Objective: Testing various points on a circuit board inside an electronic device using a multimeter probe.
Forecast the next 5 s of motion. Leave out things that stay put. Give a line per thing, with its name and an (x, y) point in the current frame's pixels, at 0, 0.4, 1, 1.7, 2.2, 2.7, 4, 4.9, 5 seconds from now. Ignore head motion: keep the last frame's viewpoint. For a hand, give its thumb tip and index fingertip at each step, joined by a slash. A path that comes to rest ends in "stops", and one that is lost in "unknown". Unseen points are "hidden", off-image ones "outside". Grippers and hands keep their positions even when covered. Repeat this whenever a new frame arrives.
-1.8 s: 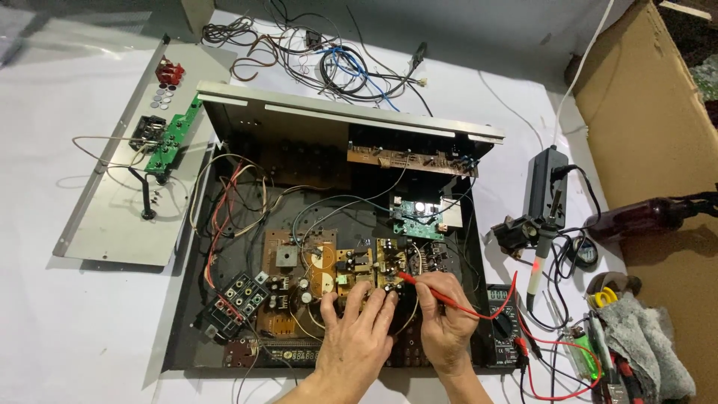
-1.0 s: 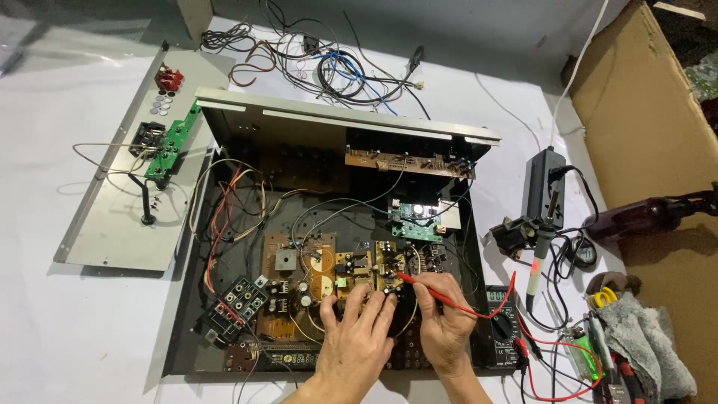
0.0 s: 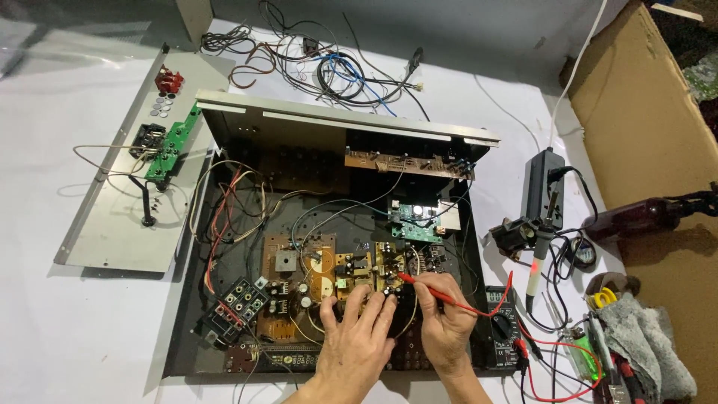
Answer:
left hand: (390, 345)/(390, 299) (389, 343)/(390, 299) (391, 345)/(390, 298) (390, 344)/(391, 298) (391, 345)/(390, 299) (388, 342)/(392, 299) (384, 336)/(391, 298) (358, 311)/(354, 298) (351, 311)/(348, 293)

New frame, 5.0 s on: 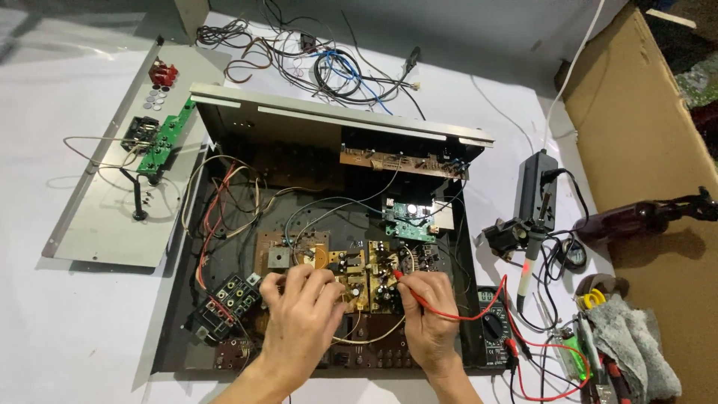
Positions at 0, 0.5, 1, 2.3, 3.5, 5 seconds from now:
left hand: (343, 308)/(340, 290) (346, 315)/(336, 294) (338, 318)/(333, 298) stops

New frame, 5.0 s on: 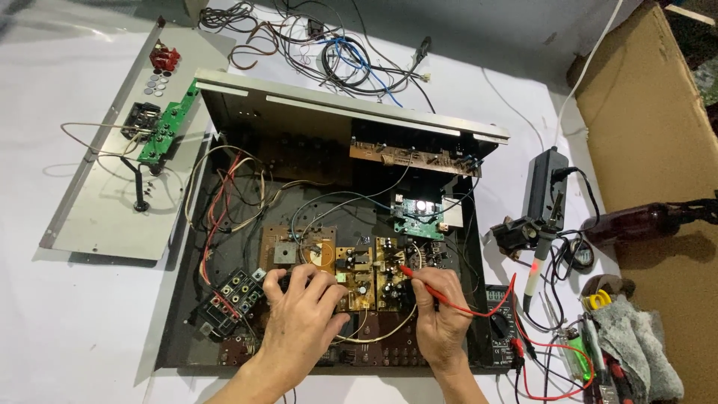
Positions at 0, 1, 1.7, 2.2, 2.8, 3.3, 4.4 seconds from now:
red multimeter probe: (426, 287) (428, 289) (413, 293) (412, 293) (406, 292) (414, 283) (400, 293)
right hand: (417, 283)/(412, 278) (418, 283)/(415, 279) (405, 292)/(401, 284) (405, 294)/(402, 286) (397, 293)/(393, 283) (407, 282)/(403, 275) (391, 293)/(389, 284)

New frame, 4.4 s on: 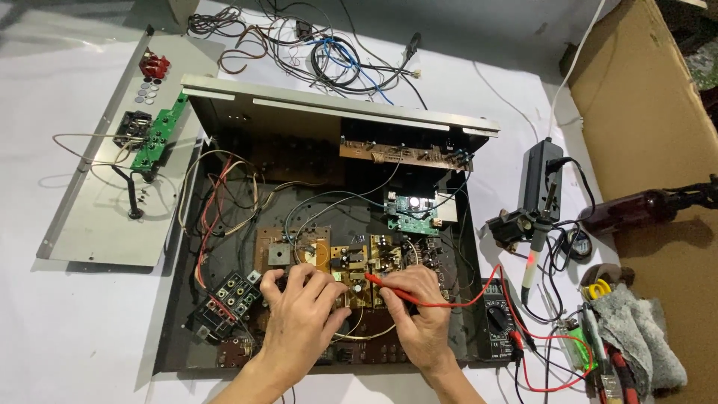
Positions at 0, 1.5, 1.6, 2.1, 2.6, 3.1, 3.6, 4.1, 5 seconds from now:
red multimeter probe: (393, 290) (387, 310) (385, 308) (391, 306) (392, 297) (394, 292) (392, 293) (390, 293) (387, 297)
right hand: (383, 290)/(382, 281) (379, 307)/(378, 302) (376, 306)/(376, 299) (383, 303)/(379, 297) (383, 295)/(382, 288) (389, 293)/(387, 285) (383, 293)/(382, 284) (383, 293)/(380, 285) (379, 297)/(374, 288)

